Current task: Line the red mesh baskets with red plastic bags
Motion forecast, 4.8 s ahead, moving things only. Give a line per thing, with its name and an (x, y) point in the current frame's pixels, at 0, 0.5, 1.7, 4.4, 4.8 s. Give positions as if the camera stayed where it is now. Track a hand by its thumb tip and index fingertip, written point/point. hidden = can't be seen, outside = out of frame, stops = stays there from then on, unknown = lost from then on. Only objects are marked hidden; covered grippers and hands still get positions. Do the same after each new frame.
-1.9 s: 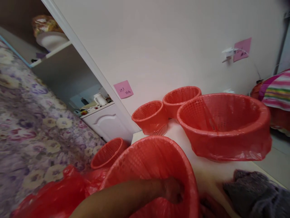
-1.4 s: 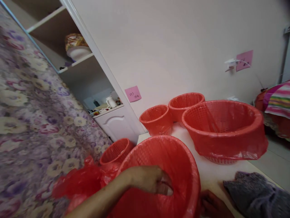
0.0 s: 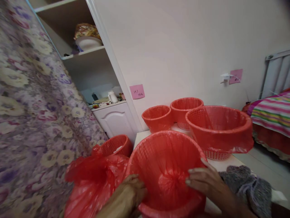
red mesh basket with red liner: (167, 174) (165, 167) (166, 149) (169, 150) (169, 150)
right hand: (199, 207)/(190, 186) (194, 185)/(192, 186) (192, 155)/(183, 144) (194, 211)/(191, 211) (193, 210)/(190, 210)

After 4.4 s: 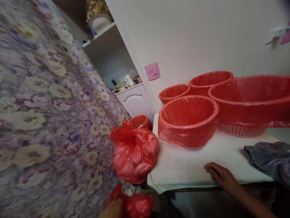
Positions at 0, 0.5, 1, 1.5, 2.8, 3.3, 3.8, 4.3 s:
red mesh basket with red liner: (188, 122) (188, 122) (188, 122) (188, 122) (188, 122) (181, 121) (182, 120) (182, 118)
crumpled red plastic bag: hidden (150, 180) (159, 184) (158, 190) hidden hidden hidden hidden

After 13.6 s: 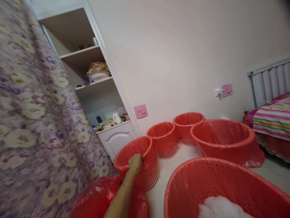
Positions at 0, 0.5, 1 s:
left hand: (144, 161)/(141, 160) (145, 162)/(145, 155) (168, 185)/(168, 176)

